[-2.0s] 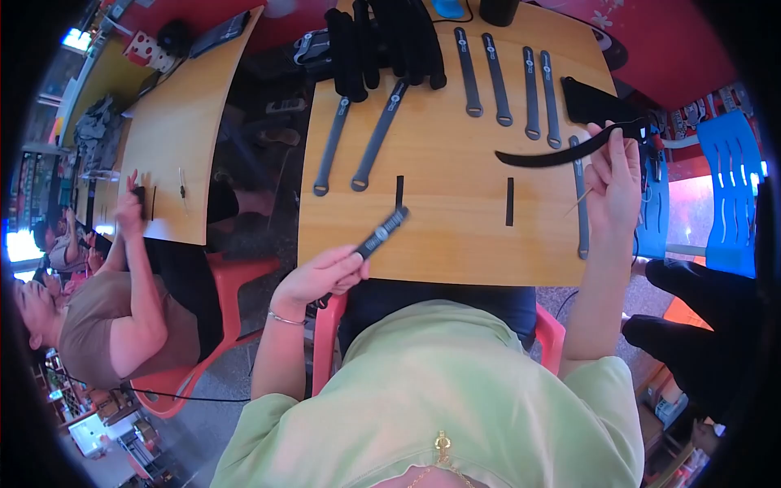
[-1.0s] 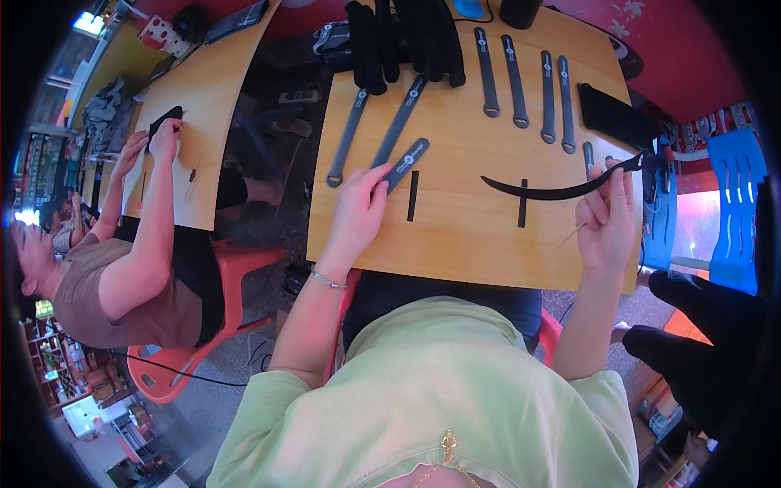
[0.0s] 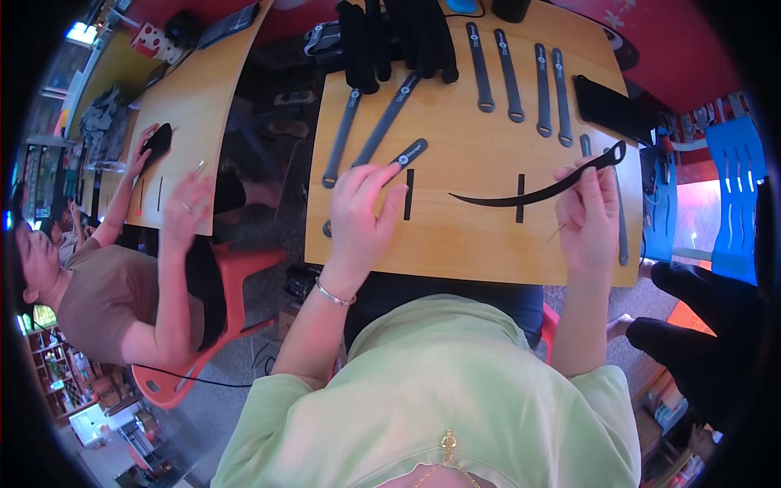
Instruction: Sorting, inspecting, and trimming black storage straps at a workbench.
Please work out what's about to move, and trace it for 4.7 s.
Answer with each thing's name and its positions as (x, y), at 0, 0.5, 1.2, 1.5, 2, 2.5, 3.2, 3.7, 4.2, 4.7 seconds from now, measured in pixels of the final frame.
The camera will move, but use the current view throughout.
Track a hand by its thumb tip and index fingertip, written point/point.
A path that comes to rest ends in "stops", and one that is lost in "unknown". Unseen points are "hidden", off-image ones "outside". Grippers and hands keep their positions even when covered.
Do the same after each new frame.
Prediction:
dark gray strap with logo: (543, 194) (471, 171) (472, 178) (507, 230) (472, 210) (472, 205) (465, 182) (467, 168) stops
thin wooden stick: (555, 233) hidden hidden hidden (597, 127) stops
left hand: (397, 183)/(393, 164) (382, 174)/(457, 178) (432, 229)/(452, 205) (453, 263)/(481, 264) (424, 212)/(427, 206) (416, 188)/(403, 154) (417, 186)/(421, 170) (411, 169)/(407, 159) stops
right hand: (597, 167)/(586, 154) (530, 209)/(525, 182) (599, 132)/(596, 119) (545, 199)/(540, 157) (518, 222)/(516, 216) (512, 217)/(511, 208) (516, 198)/(516, 193) (526, 182)/(527, 176) (529, 181)/(531, 176) (530, 179)/(533, 177)

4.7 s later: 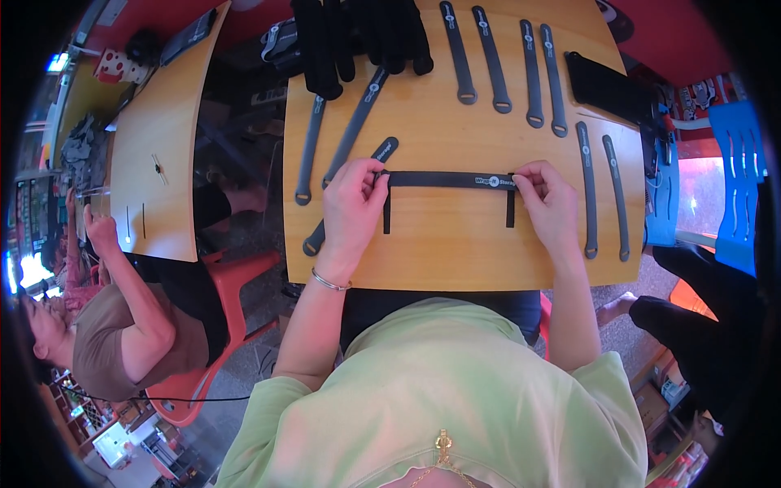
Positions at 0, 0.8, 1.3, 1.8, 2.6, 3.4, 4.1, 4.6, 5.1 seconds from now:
dark gray strap with logo: (378, 155) (378, 155) (373, 161) (327, 225) (397, 231) (450, 200) (451, 184) stops
left hand: (387, 175)/(381, 167) (389, 175)/(383, 167) (391, 178)/(388, 172) (388, 187)/(389, 176) (310, 246)/(375, 191) (384, 195)/(388, 180) (377, 179)/(376, 170) stops
right hand: (520, 176)/(524, 173) (520, 177)/(529, 169) (397, 151)/(390, 132) (387, 159)/(381, 153) (465, 202)/(453, 193) (527, 205)/(527, 196) (530, 186)/(534, 181) stops

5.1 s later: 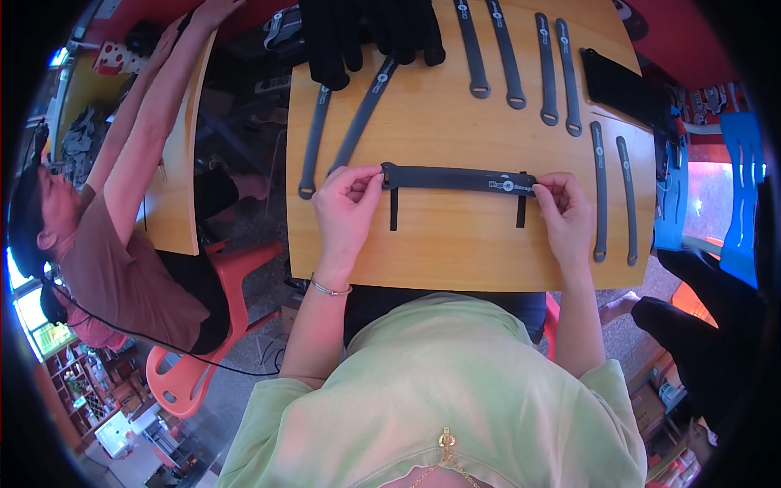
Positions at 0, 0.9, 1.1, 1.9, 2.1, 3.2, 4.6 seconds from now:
dark gray strap with logo: (600, 190) (600, 190) (600, 190) (600, 190) (600, 190) (598, 179) (458, 198)

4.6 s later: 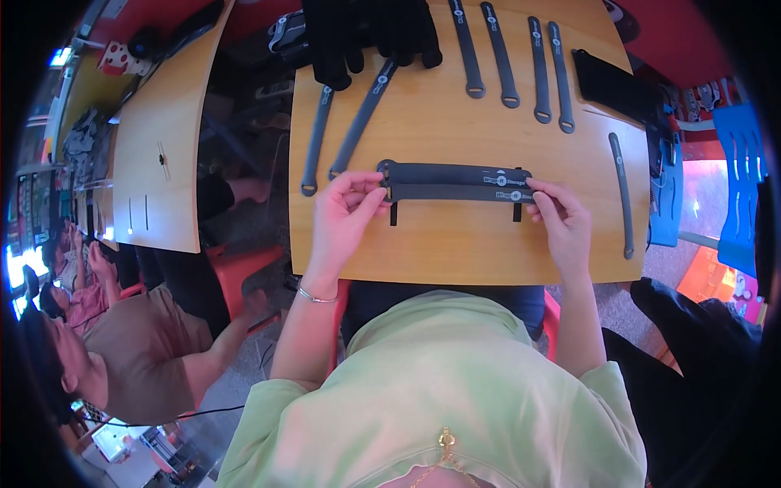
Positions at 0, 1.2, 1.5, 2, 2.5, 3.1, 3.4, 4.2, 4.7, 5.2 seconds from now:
dark gray strap with logo: (625, 194) (625, 194) (625, 194) (625, 194) (625, 194) (625, 194) (625, 194) (625, 194) (615, 190) (546, 218)
left hand: (383, 187)/(386, 177) (382, 177)/(380, 173) (383, 178)/(380, 174) (382, 178)/(380, 173) (381, 178)/(380, 173) (381, 178)/(378, 174) (381, 178)/(377, 173) (459, 240)/(448, 176) (461, 245)/(462, 195) (506, 259)/(510, 225)
right hand: (543, 191)/(533, 179) (532, 184)/(537, 179) (530, 184)/(537, 179) (529, 184)/(538, 179) (527, 184)/(536, 179) (526, 184)/(537, 179) (528, 184)/(538, 179) (498, 236)/(513, 180) (616, 186)/(629, 172) (556, 199)/(550, 195)

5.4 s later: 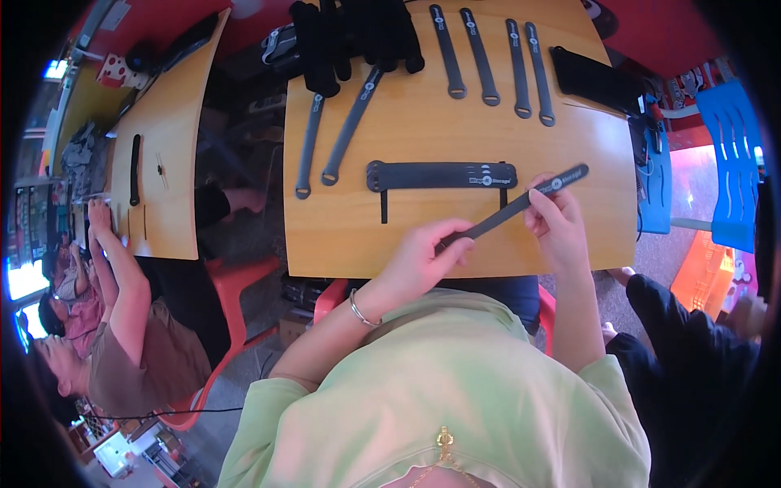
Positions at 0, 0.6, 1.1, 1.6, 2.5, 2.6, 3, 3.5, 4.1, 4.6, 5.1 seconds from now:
dark gray strap with logo: (506, 212) (453, 199) (445, 192) stops
left hand: (470, 245)/(476, 231) (386, 210)/(390, 195) (373, 190)/(372, 182) (374, 184)/(372, 180) unknown
right hand: (535, 188)/(533, 183) (529, 192)/(524, 183) (524, 191)/(523, 181) (524, 187)/(524, 178) (521, 186)/(525, 177) (521, 185)/(525, 177) (517, 185)/(525, 177) stops

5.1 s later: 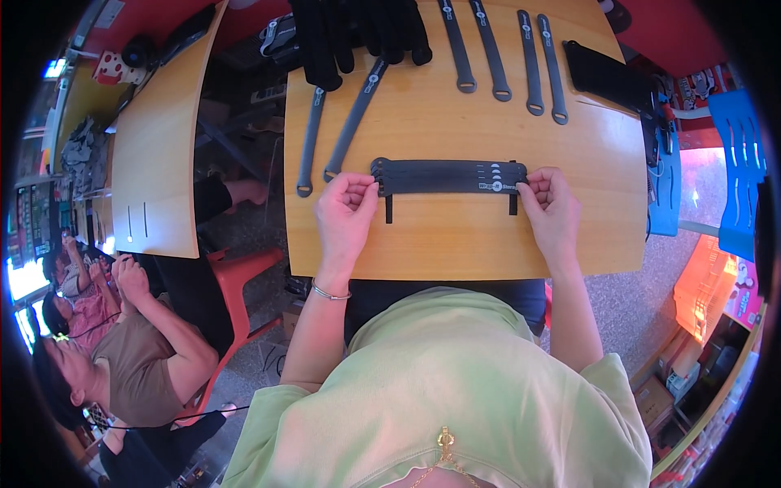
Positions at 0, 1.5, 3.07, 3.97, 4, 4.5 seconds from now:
dark gray strap with logo: (309, 140) (309, 140) (309, 140) (404, 267) (414, 261) (450, 247)

